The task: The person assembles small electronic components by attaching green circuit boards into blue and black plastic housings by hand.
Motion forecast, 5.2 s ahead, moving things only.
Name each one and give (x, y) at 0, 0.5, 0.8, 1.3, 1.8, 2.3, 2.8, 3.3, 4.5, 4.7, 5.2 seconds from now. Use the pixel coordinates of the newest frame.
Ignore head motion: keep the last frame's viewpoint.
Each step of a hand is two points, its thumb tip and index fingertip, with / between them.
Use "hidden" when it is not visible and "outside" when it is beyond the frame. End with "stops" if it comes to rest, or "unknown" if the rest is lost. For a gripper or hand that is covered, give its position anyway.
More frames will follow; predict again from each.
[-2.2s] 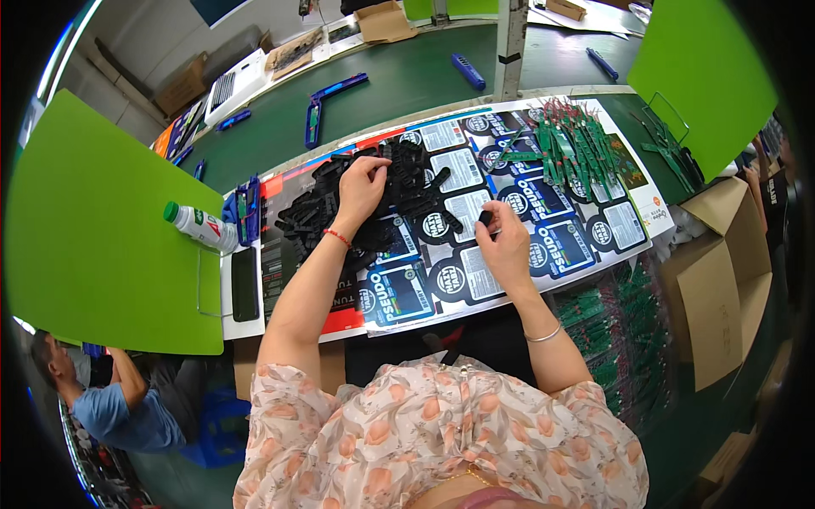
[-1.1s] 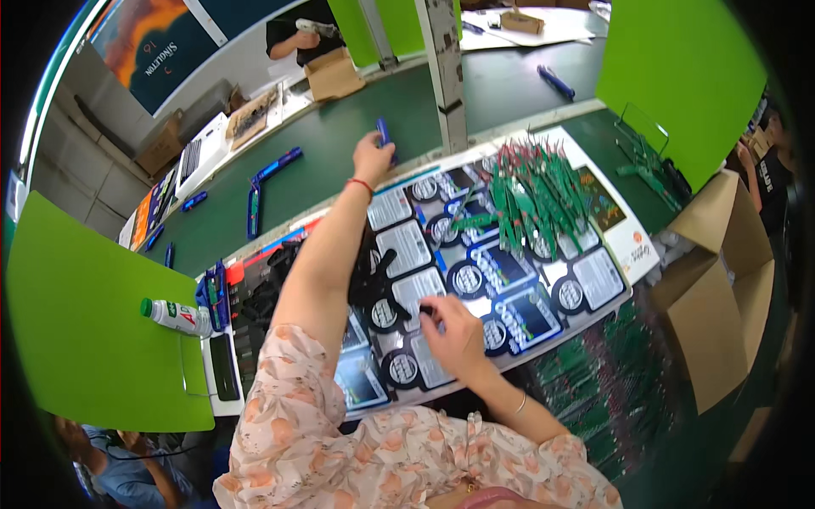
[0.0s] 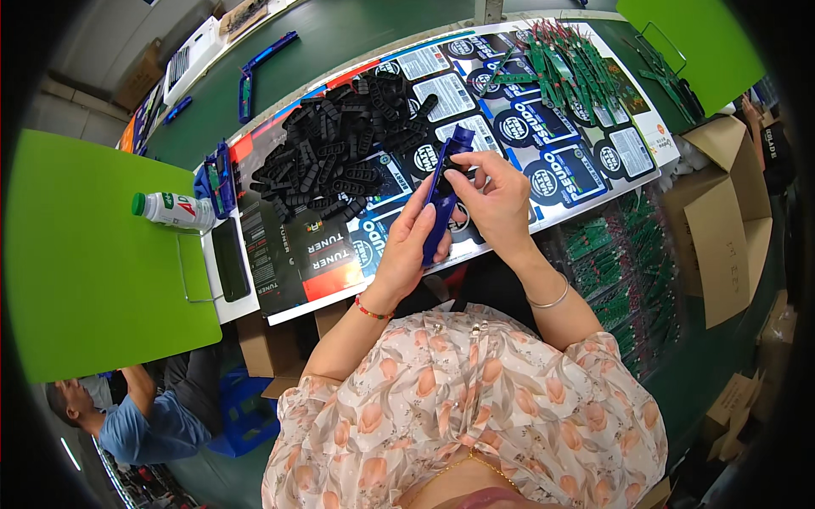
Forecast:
blue plastic housing: (444, 193) (445, 198) (432, 192) (426, 193) (421, 191) (392, 193) (398, 192) (407, 198) (422, 208) stops
black plastic button insert: (450, 173) (450, 174) (435, 177) (430, 177) (426, 175) (396, 176) (402, 175) (413, 179) (441, 184) (443, 185) hidden
green circuit board with wires: (498, 69) (498, 69) (498, 69) (489, 72) (478, 77) (500, 159) (492, 180) (542, 133) (423, 220) stops
left hand: (429, 206)/(431, 174) (428, 210)/(429, 174) (417, 204)/(418, 169) (413, 202)/(413, 170) (405, 201)/(410, 170) (379, 203)/(382, 171) (382, 203)/(387, 171) (387, 207)/(398, 173) (399, 203)/(426, 178) stops
right hand: (451, 177)/(455, 160) (453, 181)/(464, 139) (499, 92)/(498, 84) (495, 74)/(487, 72) (497, 52)/(504, 24) (472, 145)/(449, 120) (519, 199)/(527, 190) (561, 133)/(562, 118) (458, 173)/(461, 165) stops

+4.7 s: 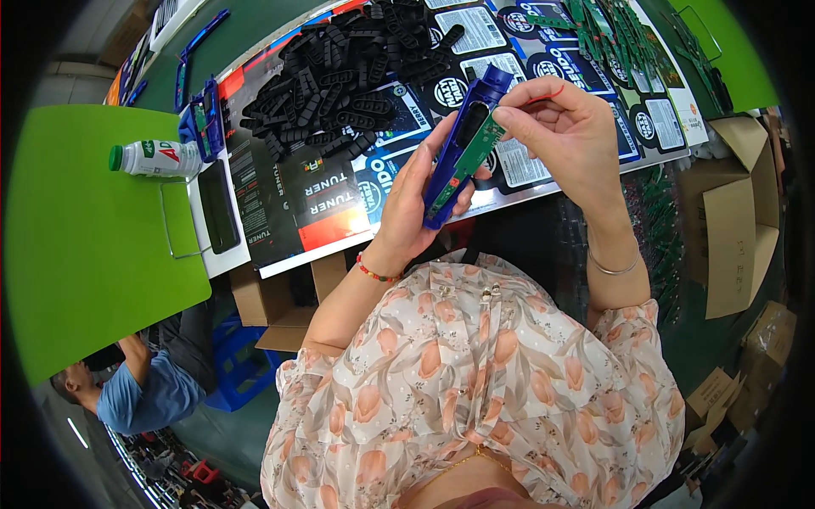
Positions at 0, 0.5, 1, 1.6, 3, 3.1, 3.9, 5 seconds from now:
blue plastic housing: (465, 148) (468, 153) (477, 148) (475, 122) outside stops
green circuit board with wires: (467, 162) (465, 163) (473, 143) (470, 122) outside stops
left hand: (422, 139)/(452, 113) (426, 142)/(457, 116) (467, 172)/(457, 121) (443, 147)/(440, 105) outside (387, 1)/outside outside outside
right hand: (503, 112)/(503, 102) (496, 117)/(496, 106) (490, 120)/(502, 74) (476, 107)/(492, 63) (479, 58)/(469, 36) (471, 49)/(458, 29) (529, 101)/(532, 79) (541, 99)/(543, 81)

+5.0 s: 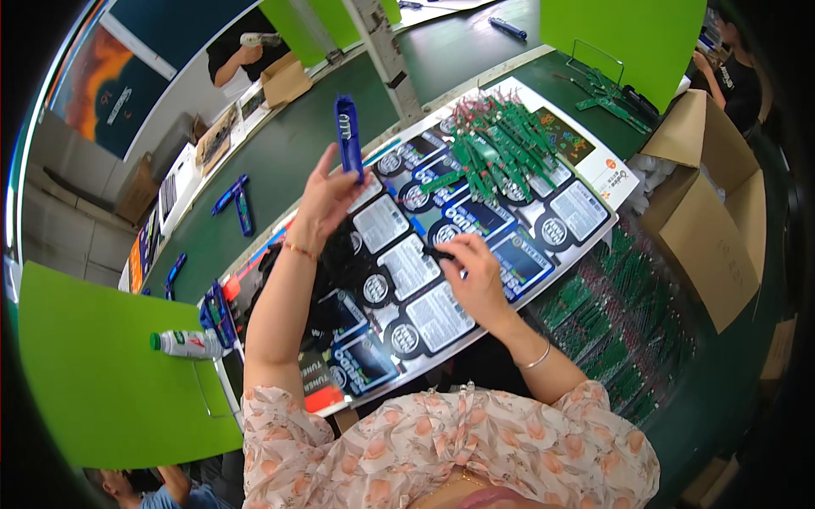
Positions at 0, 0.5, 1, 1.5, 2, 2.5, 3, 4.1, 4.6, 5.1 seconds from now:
blue plastic housing: (348, 137) (377, 317) (373, 336) (366, 335) (344, 334) (352, 328) (355, 331) (368, 329) (375, 323) (361, 311)
black plastic button insert: (441, 255) (398, 292) (392, 301) (382, 305) (358, 306) (362, 299) (366, 304) hidden hidden hidden
green circuit board with wires: (441, 182) (441, 182) (441, 182) (441, 182) (423, 229) (391, 295) (370, 335) (372, 330) (376, 317) (363, 309)
green circuit board with wires: hidden hidden hidden hidden hidden (413, 203) (410, 221) stops
left hand: (359, 176)/(345, 146) (400, 352)/(393, 296) (399, 360)/(387, 304) (378, 346)/(373, 306) (343, 338)/(353, 308) (346, 334)/(356, 303) (350, 339)/(360, 305) (358, 339)/(370, 306) (366, 338)/(369, 307) (366, 330)/(357, 303)
right hand: (447, 263)/(442, 249) (406, 284)/(403, 272) (396, 302)/(390, 278) (411, 225)/(409, 203) (392, 191)/(383, 179) (399, 261)/(396, 239) (378, 305)/(375, 284) (380, 304)/(375, 277) (377, 303)/(383, 276) (368, 299)/(372, 272)

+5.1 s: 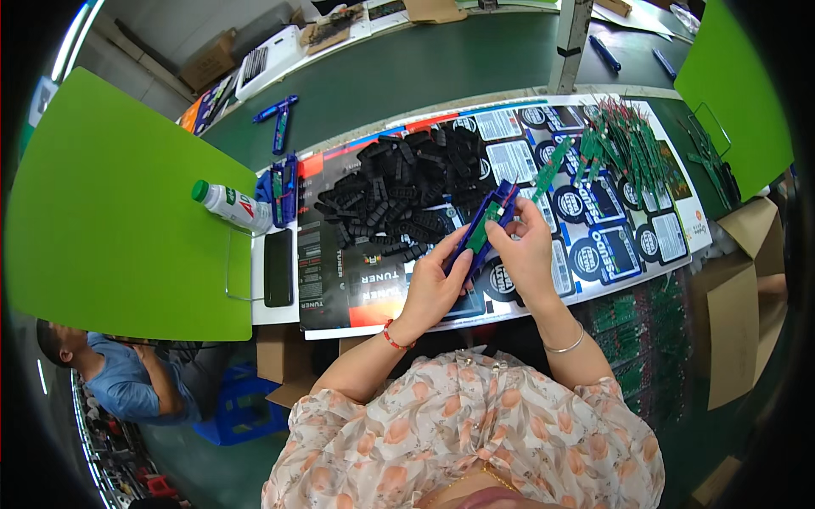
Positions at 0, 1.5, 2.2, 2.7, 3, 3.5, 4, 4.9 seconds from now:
blue plastic housing: (480, 232) (367, 88) stops
black plastic button insert: hidden (521, 255) (503, 222) (520, 233) (524, 231) (526, 233) (522, 231) (519, 236)
green circuit board with wires: (480, 232) (367, 86) stops
left hand: (471, 254)/(470, 224) (368, 81)/(350, 71) (457, 223)/(463, 209) (460, 231)/(466, 217) (460, 231)/(468, 219) stops
right hand: (489, 223)/(499, 200) (511, 249)/(509, 235) (504, 229)/(504, 211) (520, 240)/(517, 222) (519, 235)/(527, 224) (519, 235)/(525, 221) (524, 234)/(528, 223) (528, 236)/(528, 223)

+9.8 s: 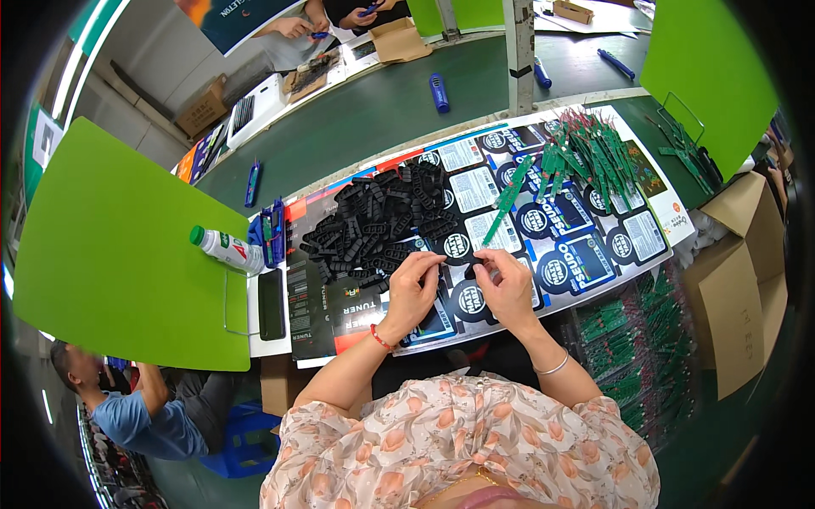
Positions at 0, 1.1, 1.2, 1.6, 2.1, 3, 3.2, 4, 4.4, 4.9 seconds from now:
blue plastic housing: (438, 92) (438, 92) (438, 92) (419, 91) (427, 105) (425, 281) (425, 286) (426, 285) (432, 284) (424, 283)
black plastic button insert: (476, 263) (473, 270) (473, 271) (477, 279) (473, 274) (460, 253) (450, 262) (449, 267) (450, 265) (443, 262)
left hand: (434, 265)/(443, 257) (424, 176)/(434, 167) (417, 137)/(421, 127) (431, 113)/(425, 103) (430, 125)/(413, 107) (428, 282)/(438, 260) (429, 286)/(438, 263) (428, 287)/(440, 265) (431, 287)/(441, 265) (422, 281)/(434, 261)
right hand: (479, 267)/(479, 254) (478, 270)/(478, 259) (476, 271)/(476, 260) (477, 282)/(475, 270) (479, 274)/(479, 262) (468, 247)/(471, 233) (457, 258)/(458, 247) (452, 266)/(461, 243) (453, 265)/(465, 231) (527, 163)/(532, 164)

